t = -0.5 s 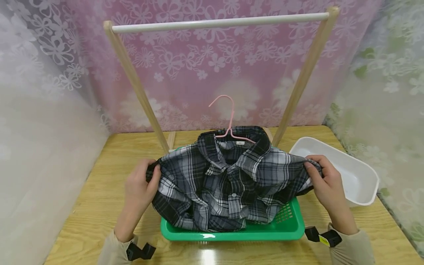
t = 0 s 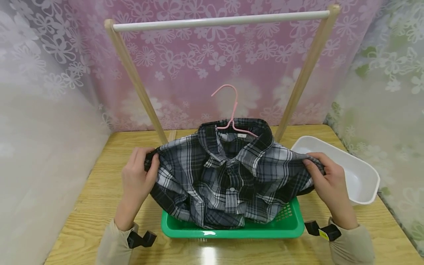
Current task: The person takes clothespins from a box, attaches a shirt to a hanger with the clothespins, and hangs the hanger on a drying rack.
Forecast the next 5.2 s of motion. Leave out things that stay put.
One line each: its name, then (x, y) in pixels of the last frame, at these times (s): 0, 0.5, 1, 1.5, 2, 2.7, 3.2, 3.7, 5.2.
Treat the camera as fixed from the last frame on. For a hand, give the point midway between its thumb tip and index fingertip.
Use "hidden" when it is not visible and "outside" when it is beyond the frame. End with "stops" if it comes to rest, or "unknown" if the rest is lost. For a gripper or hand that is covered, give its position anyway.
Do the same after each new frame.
right hand: (308, 159) (319, 148) (318, 148) (321, 148) (323, 148) (322, 146) (326, 147) (339, 151) (319, 186)

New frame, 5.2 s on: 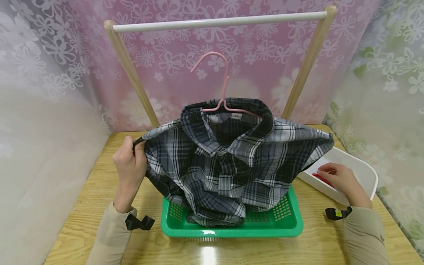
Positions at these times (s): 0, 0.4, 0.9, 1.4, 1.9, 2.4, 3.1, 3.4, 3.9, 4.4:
red clothespin: (319, 176) (319, 175) (320, 176) (321, 174) (322, 169) (325, 163) (330, 158) (325, 166) (291, 173) (258, 173)
right hand: (321, 171) (321, 175) (324, 178) (322, 175) (319, 171) (325, 159) (334, 152) (329, 161) (298, 170) (265, 168)

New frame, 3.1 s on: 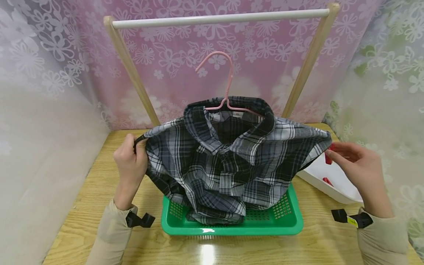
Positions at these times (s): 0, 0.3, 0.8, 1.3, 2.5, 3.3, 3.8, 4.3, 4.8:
red clothespin: (329, 156) (324, 163) (293, 170) (263, 169) (177, 126) (156, 115) (151, 116) (150, 118) (153, 120)
right hand: (332, 150) (327, 159) (299, 168) (267, 165) (177, 126) (154, 115) (151, 118) (154, 120) (155, 122)

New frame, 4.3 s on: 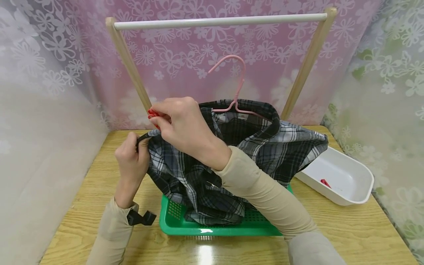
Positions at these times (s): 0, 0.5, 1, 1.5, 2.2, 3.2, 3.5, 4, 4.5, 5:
red clothespin: (154, 118) (157, 119) (156, 118) (157, 119) (155, 119) (156, 120) (158, 122) (160, 125) stops
right hand: (158, 120) (159, 122) (157, 120) (157, 119) (154, 120) (156, 123) (155, 121) (185, 140) (229, 154) (290, 159)

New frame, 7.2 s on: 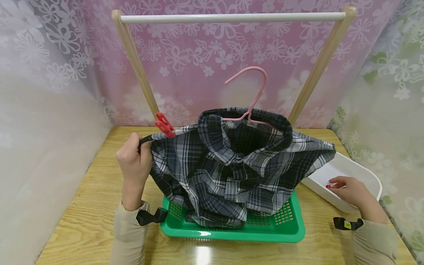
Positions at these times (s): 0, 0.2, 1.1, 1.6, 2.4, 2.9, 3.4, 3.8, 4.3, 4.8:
red clothespin: (330, 187) (331, 187) (334, 181) (331, 183) (326, 181) (326, 182) (326, 182) (323, 179) (324, 175) (330, 164)
right hand: (333, 185) (332, 185) (329, 184) (330, 185) (330, 183) (332, 185) (329, 184) (322, 182) (324, 174) (333, 160)

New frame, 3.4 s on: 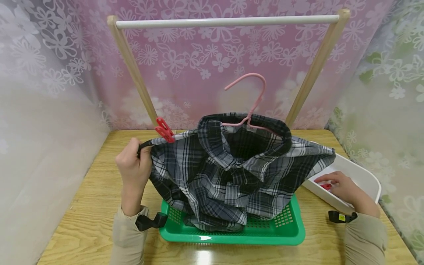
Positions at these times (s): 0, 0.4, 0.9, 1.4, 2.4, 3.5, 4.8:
red clothespin: (326, 186) (323, 184) (324, 180) (331, 170) (349, 156) (322, 136) (317, 139)
right hand: (328, 186) (322, 184) (323, 176) (332, 163) (357, 153) (331, 133) (328, 134)

